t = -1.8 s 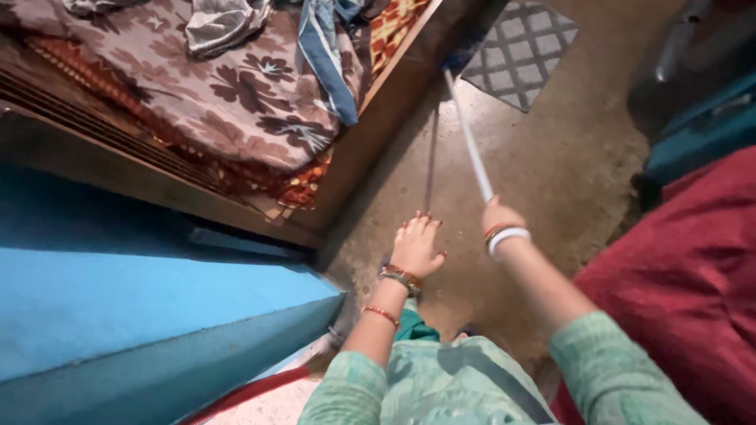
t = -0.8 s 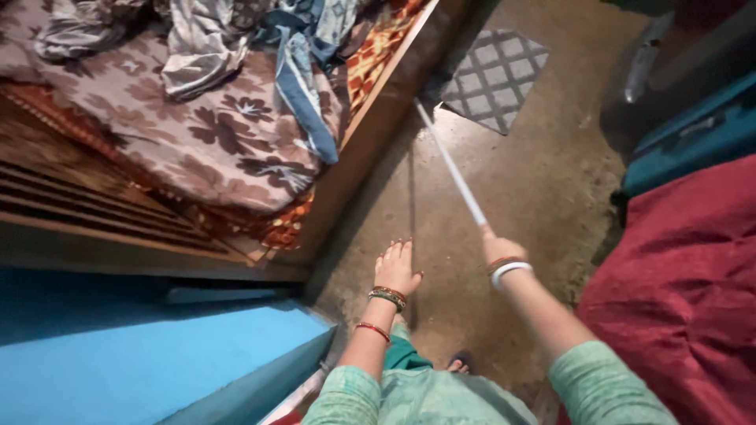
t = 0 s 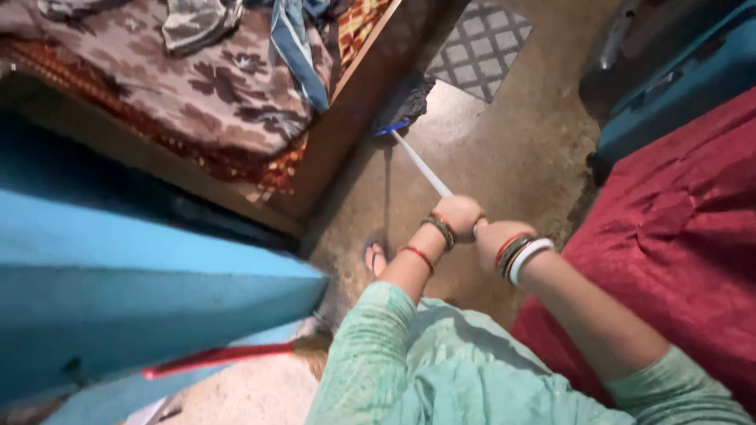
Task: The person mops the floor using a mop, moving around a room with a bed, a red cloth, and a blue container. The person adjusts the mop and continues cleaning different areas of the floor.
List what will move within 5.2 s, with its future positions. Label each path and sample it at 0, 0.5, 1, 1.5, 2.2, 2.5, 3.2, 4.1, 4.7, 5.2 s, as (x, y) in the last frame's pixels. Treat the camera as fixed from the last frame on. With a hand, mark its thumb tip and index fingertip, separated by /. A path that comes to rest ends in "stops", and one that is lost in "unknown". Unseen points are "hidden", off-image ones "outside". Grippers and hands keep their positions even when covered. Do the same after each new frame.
mop with white and blue handle: (421, 163) (400, 184) (414, 105) (416, 8) outside outside (469, 65) outside (480, 15) outside
left hand: (481, 226)/(476, 226) (498, 206)/(489, 203) (517, 90)/(506, 91) outside outside outside (531, 47)/(517, 45) outside (575, 7)/(550, 3) outside
right hand: (479, 228)/(490, 236) (531, 213)/(510, 201) (548, 65)/(526, 73) outside outside outside (539, 42)/(521, 46) outside outside outside

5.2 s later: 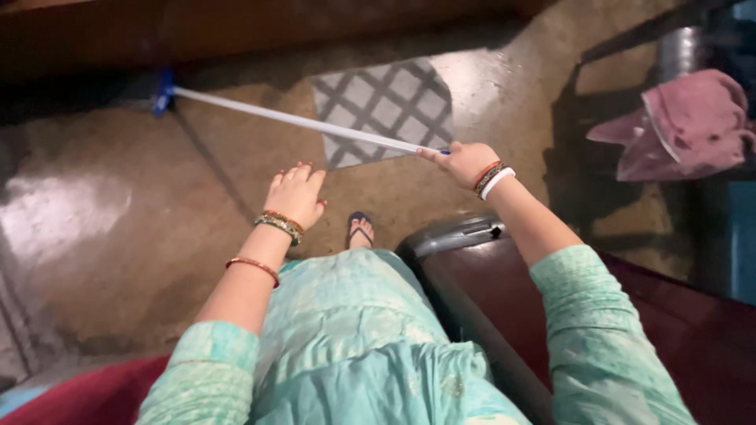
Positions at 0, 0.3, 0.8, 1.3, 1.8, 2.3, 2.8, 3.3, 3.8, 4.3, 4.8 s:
mop with white and blue handle: (287, 118) (275, 110) (225, 115) (200, 119) (208, 148) (143, 137) (113, 170) (69, 165) outside outside outside
left hand: (322, 204)/(320, 173) (332, 194)/(332, 164) (316, 186)/(312, 159) (302, 193)/(290, 154) (321, 186)/(319, 183) (248, 192)/(212, 156) (233, 194)/(219, 194) (179, 167)/(173, 176) (120, 186)/(101, 176) outside outside
right hand: (446, 164)/(419, 149) (425, 159)/(399, 145) (363, 175)/(341, 159) (323, 193)/(306, 170) (351, 231)/(331, 192) (247, 179)/(251, 156) (239, 217)/(241, 210) (178, 209)/(178, 203) (59, 218)/(50, 196) outside outside

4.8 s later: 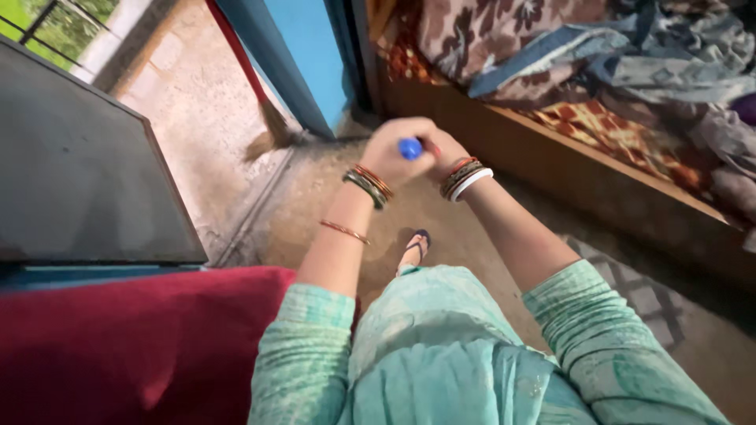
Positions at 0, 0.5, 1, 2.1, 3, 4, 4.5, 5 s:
mop with white and blue handle: (409, 148) (370, 54) (361, 6) (308, 18) outside (462, 170) (388, 158) (260, 37)
left hand: (434, 152)/(427, 147) (381, 29)/(364, 25) outside outside outside (411, 88)/(426, 103) (330, 67)/(324, 82) outside
right hand: (408, 157)/(402, 140) (385, 102)/(385, 94) (372, 64)/(381, 68) (331, 91)/(337, 93) (294, 46)/(300, 50) (468, 200)/(470, 204) (412, 188)/(414, 193) (290, 79)/(299, 78)

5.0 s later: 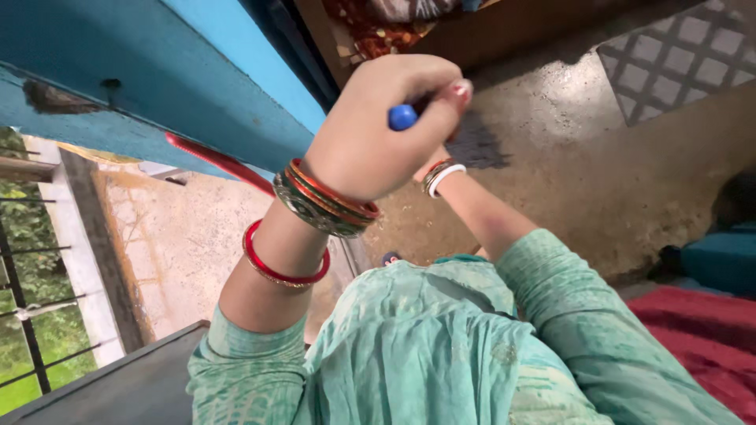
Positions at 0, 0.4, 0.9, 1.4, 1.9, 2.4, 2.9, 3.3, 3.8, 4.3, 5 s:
mop with white and blue handle: (404, 118) (413, 190) (596, 152) (730, 198) (651, 218) (588, 250) (675, 310) (737, 279) (666, 257) (526, 282) (570, 267)
left hand: (461, 100)/(440, 118) (495, 94)/(519, 98) (737, 85)/outside outside (733, 172)/(731, 171) outside outside outside outside (677, 234)/(663, 242) (752, 253)/(753, 269)
right hand: (383, 143)/(382, 136) (382, 206)/(388, 204) (536, 168)/(539, 168) (670, 193)/(676, 204) (609, 211)/(612, 222) (538, 245)/(544, 251) (597, 274)/(604, 272) (669, 264)/(672, 261) (601, 255)/(604, 262) (488, 286)/(479, 291) (530, 271)/(525, 274)

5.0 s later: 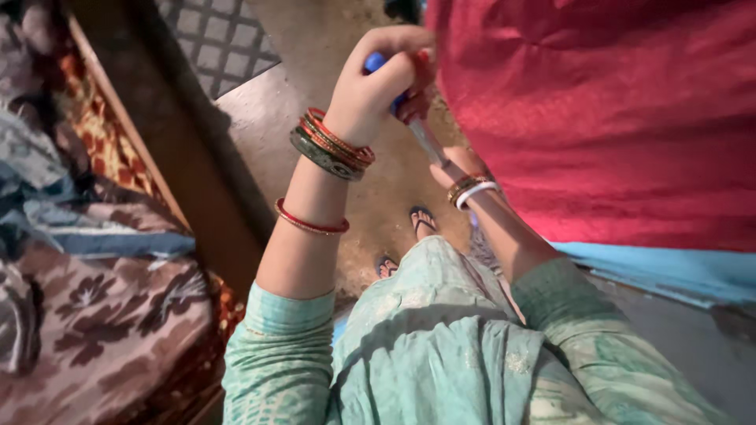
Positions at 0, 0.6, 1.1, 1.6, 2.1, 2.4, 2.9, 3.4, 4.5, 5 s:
mop with white and blue handle: (433, 151) (373, 172) (334, 217) (463, 293) (503, 362) (512, 363) (497, 421) outside (585, 419) (433, 352)
left hand: (414, 69)/(427, 63) (366, 202)/(362, 192) (268, 209)/(276, 210) (512, 355)/(506, 340) outside outside outside outside outside unknown
right hand: (437, 162)/(439, 163) (332, 171)/(334, 165) (345, 206)/(351, 199) (439, 256)/(440, 251) (465, 301)/(467, 293) (443, 317)/(444, 309) (409, 384)/(409, 376) (466, 358)/(468, 349) (463, 390)/(452, 378) (435, 389)/(414, 378)

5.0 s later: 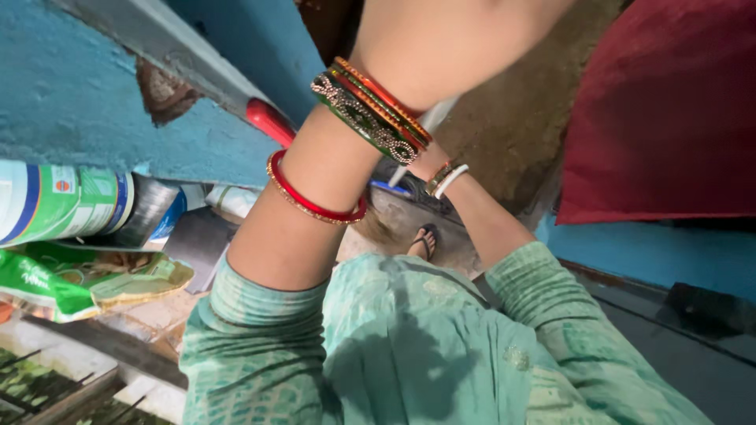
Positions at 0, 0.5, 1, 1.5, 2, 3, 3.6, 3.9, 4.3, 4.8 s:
mop with white and blue handle: (430, 124) (501, 158) (490, 179) (482, 86) (532, 75) (458, 135) (411, 129) (397, 185) (384, 165) (456, 131)
right hand: (397, 154)/(393, 128) (475, 174)/(485, 183) (480, 202)/(478, 201) (404, 172)/(404, 167) (354, 161)/(355, 154) (452, 158)/(462, 161) (412, 143)/(419, 145) (375, 120)/(381, 118) (363, 114)/(369, 112) (438, 156)/(447, 158)

